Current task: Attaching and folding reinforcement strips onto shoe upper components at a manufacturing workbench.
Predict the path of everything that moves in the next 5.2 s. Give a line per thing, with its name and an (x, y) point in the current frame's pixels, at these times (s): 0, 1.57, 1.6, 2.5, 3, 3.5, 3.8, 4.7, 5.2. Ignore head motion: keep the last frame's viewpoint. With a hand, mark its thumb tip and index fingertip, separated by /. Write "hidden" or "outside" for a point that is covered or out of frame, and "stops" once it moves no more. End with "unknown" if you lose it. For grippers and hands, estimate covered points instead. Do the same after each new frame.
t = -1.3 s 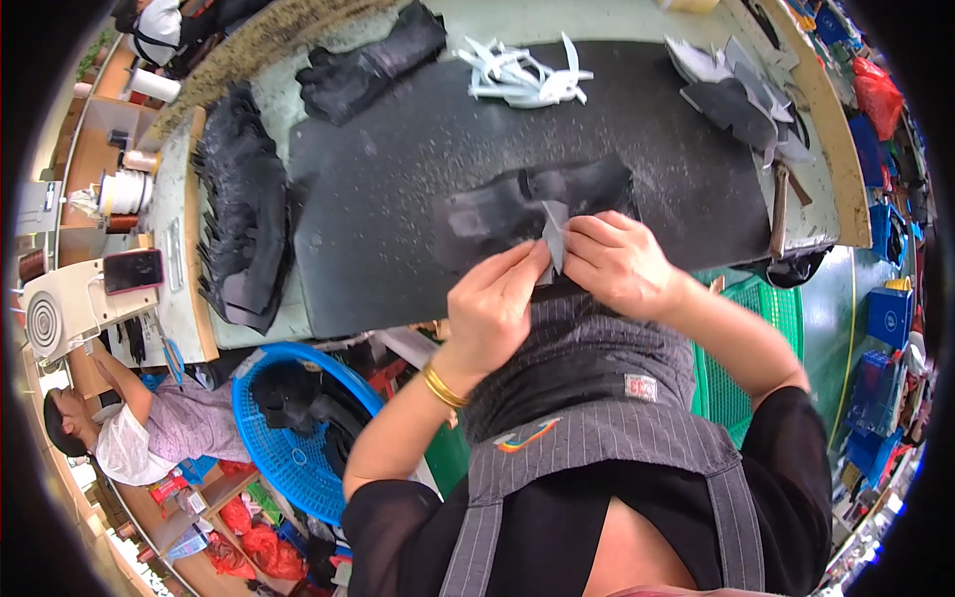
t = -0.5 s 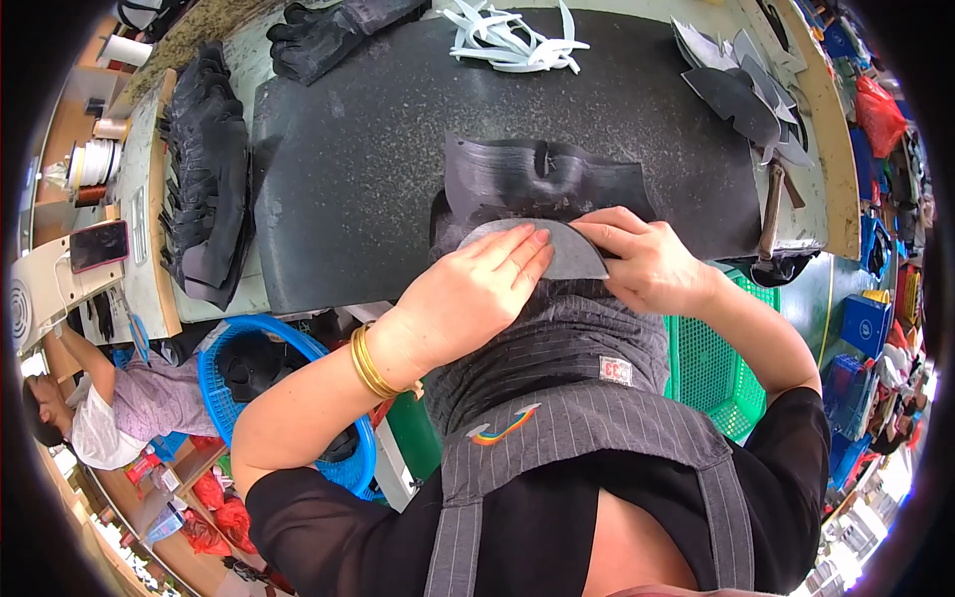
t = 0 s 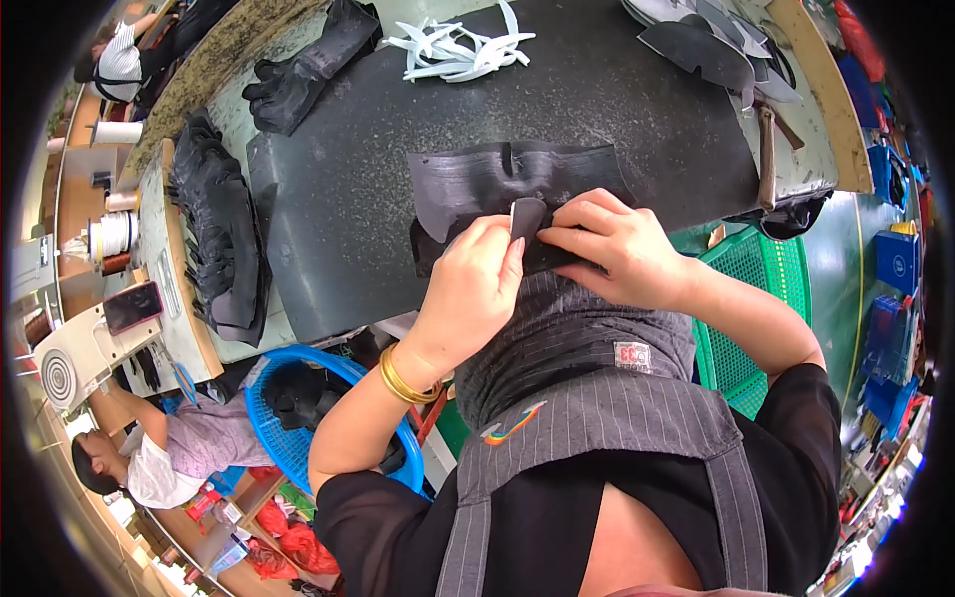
black shoe upper piece: (515, 191) (517, 194) (510, 193) (514, 181) (534, 203) (540, 202) (536, 199) (540, 188) (571, 185)
grey half-moon reinforcement: (522, 224) (515, 239) (522, 238) (525, 234) (537, 265) (555, 258) (559, 253) (584, 240) (522, 267)
white foam strip: hidden hidden hidden (625, 200) (535, 239) (545, 229) (544, 223) (562, 210) hidden
left hand: (524, 249)/(518, 235) (520, 288)/(542, 256) (523, 286)/(544, 255) (478, 281)/(489, 243) (522, 301)/(520, 269) (548, 311)/(531, 271) (569, 320)/(537, 257) (575, 301)/(546, 222) (510, 210)/(501, 179)
right hand: (567, 272)/(544, 240) (587, 238)/(580, 217) (588, 199)/(586, 185) (592, 201)/(581, 173) (529, 243)/(527, 233) (565, 234)/(563, 219) (569, 224)/(571, 213) (598, 173)/(611, 121) (532, 215)/(530, 194)

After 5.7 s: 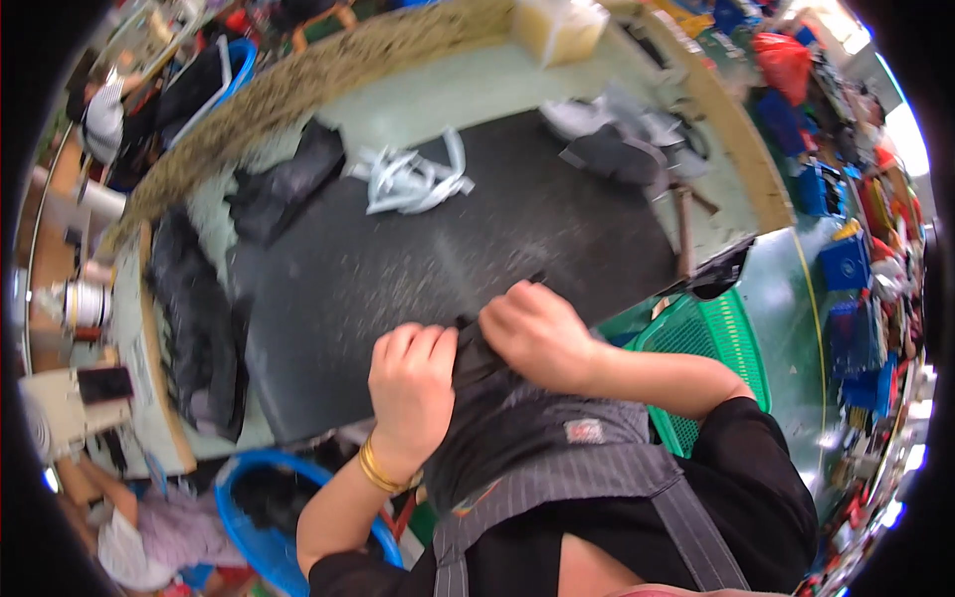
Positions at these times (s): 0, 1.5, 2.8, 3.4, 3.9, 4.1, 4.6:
left hand: (441, 360)/(450, 335) (459, 378)/(467, 358) (526, 368)/(520, 353) (525, 368)/(525, 329) (511, 364)/(516, 326) (500, 391)/(505, 359) (397, 376)/(406, 348)
right hand: (503, 349)/(490, 325) (517, 365)/(496, 353) (520, 301)/(535, 298) (534, 308)/(547, 299) (536, 341)/(527, 308) (527, 385)/(506, 327) (466, 409)/(458, 345)

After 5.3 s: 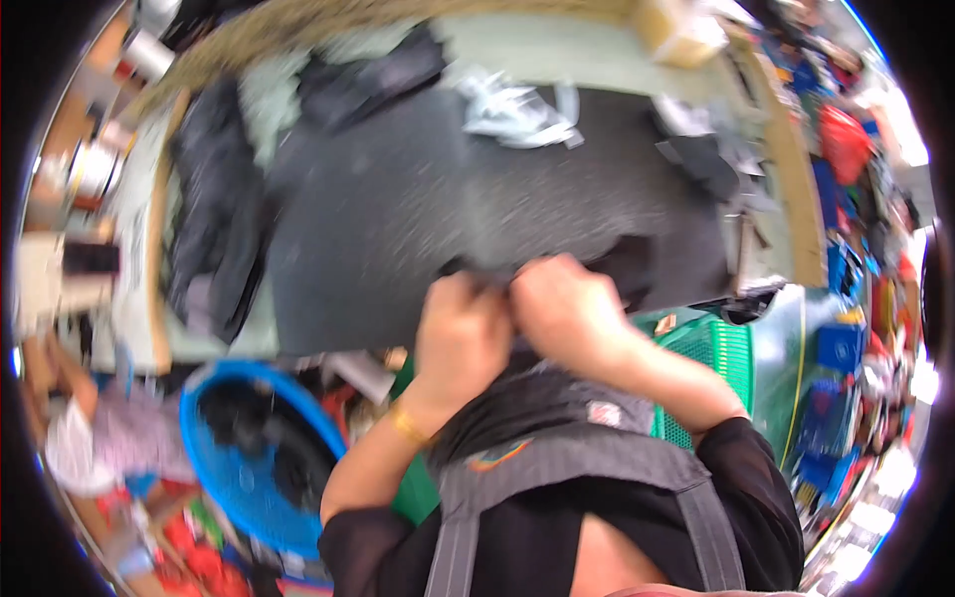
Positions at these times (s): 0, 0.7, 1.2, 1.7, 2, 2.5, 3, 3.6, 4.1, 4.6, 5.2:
left hand: (496, 310)/(488, 292) (478, 261)/(461, 277) (468, 275)/(459, 282) (452, 279)/(442, 268) (491, 329)/(493, 282) (519, 343)/(513, 315) (532, 325)/(530, 307) (515, 337)/(523, 322) (519, 340)/(532, 313) (490, 339)/(517, 316) (515, 348)/(534, 317)
right hand: (515, 308)/(522, 301) (494, 327)/(505, 314) (494, 327)/(502, 312) (492, 332)/(473, 279) (519, 328)/(515, 294) (558, 329)/(555, 303) (566, 318)/(554, 300) (576, 347)/(568, 325) (570, 347)/(558, 323) (554, 341)/(533, 310) (580, 349)/(567, 324)

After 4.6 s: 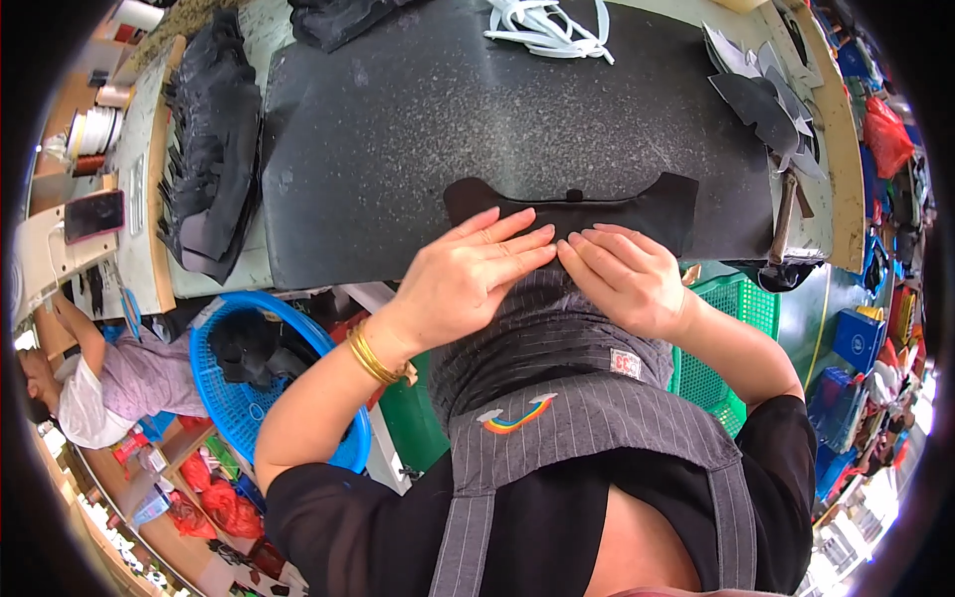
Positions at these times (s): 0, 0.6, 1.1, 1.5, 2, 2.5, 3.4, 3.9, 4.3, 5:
black shoe upper piece: (571, 224) (571, 238) (560, 238) (271, 66) outside stops
black shoe upper piece: hidden hidden hidden hidden hidden (414, 140) (545, 175) (529, 178) stops
grey half-moon reinforcement: (757, 112) (757, 112) (757, 112) (757, 112) (757, 112) (757, 112) (739, 129) (732, 139) (706, 241) (540, 219)
left hand: (514, 273)/(547, 250) (541, 287)/(566, 254) (545, 295)/(566, 257) (283, 189)/(277, 155) (369, 17)/outside (350, 163)/(380, 104) (615, 270)/(605, 207) (726, 129)/(728, 140) (658, 226)/(653, 197) (481, 222)/(466, 199)
right hand: (586, 284)/(566, 246) (614, 296)/(603, 266) (617, 293)/(617, 242) (698, 196)/(698, 174) (598, 190)/(598, 169) (368, 73)/(377, 83) (735, 138)/(745, 124) (747, 150)/(745, 143) (728, 177)/(735, 150) (564, 216)/(587, 212)

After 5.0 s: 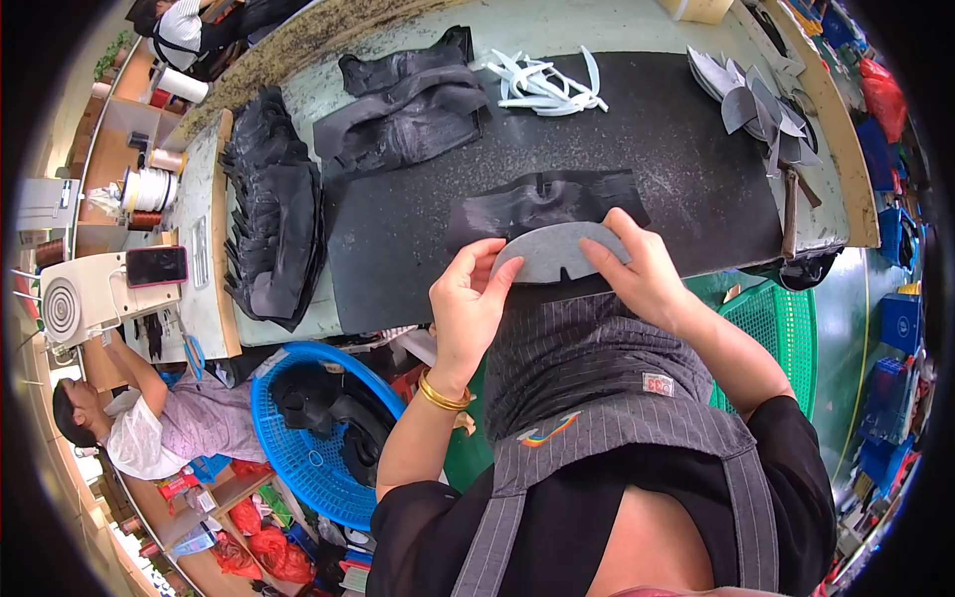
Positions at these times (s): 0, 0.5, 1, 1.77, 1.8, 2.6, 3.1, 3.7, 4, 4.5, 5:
black shoe upper piece: (548, 212) (548, 212) (542, 213) (575, 222) (573, 219) (583, 220) (605, 215) (605, 215) (567, 215) stops
grey half-moon reinforcement: (561, 251) (560, 259) (577, 236) (566, 259) (567, 259) (576, 261) (603, 254) (603, 254) (568, 269) (568, 281) (587, 269)
white foam strip: hidden hidden hidden hidden hidden hidden (586, 87) (690, 130) (587, 254) (578, 258) (586, 245)
left hand: (516, 261)/(502, 243) (523, 271)/(518, 255) (538, 277)/(550, 226) (559, 294)/(577, 256) (559, 293)/(574, 254) (575, 307)/(589, 280) (587, 178)/(581, 139) (595, 222)/(584, 207) (543, 308)/(549, 276) (561, 318)/(561, 288) (576, 319)/(570, 285)
right hand: (584, 247)/(605, 241) (588, 257)/(594, 239) (576, 241)/(591, 225) (617, 299)/(606, 278) (617, 299)/(607, 278) (624, 309)/(619, 276) (591, 89)/(596, 83) (667, 141)/(663, 127) (584, 258)/(582, 246) (574, 261)/(573, 251) (608, 244)/(609, 235)

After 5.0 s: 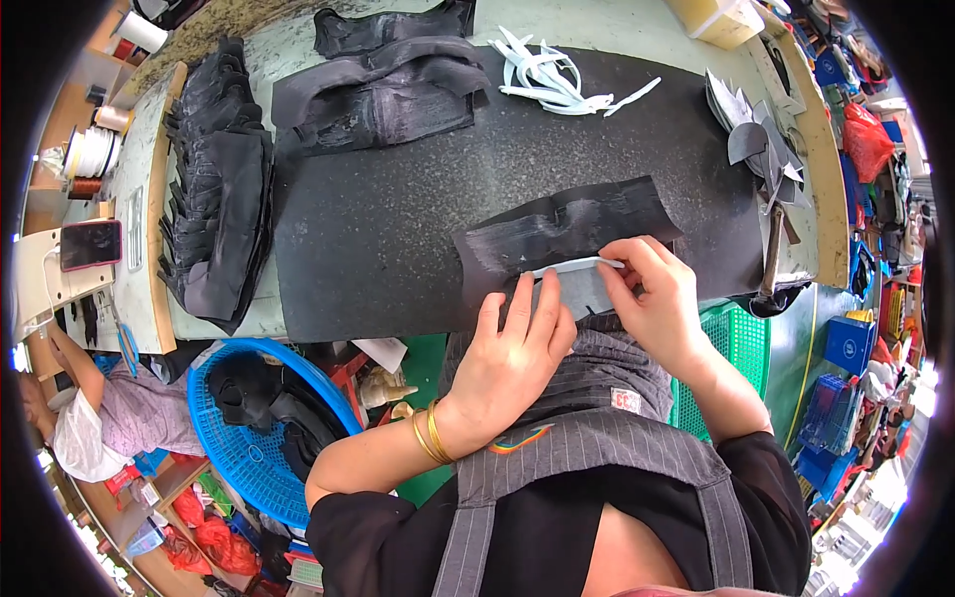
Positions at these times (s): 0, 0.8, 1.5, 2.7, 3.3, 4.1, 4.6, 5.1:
black shoe upper piece: (567, 239) (573, 232) (578, 275) (577, 272) (579, 284) stops
grey half-moon reinforcement: (579, 294) (609, 276) hidden hidden hidden hidden hidden hidden
left hand: (555, 341)/(553, 306) (570, 328)/(566, 266) (539, 280)/(540, 256) (547, 315)/(563, 296) (594, 309)/(580, 298) (606, 316)/(606, 300) stops
right hand: (601, 267)/(604, 258) (625, 236)/(650, 215) (586, 300)/(587, 283) (607, 313)/(587, 297) (649, 273)/(664, 266) (634, 246)/(657, 260) (631, 243)/(646, 242) (616, 238)/(642, 220)

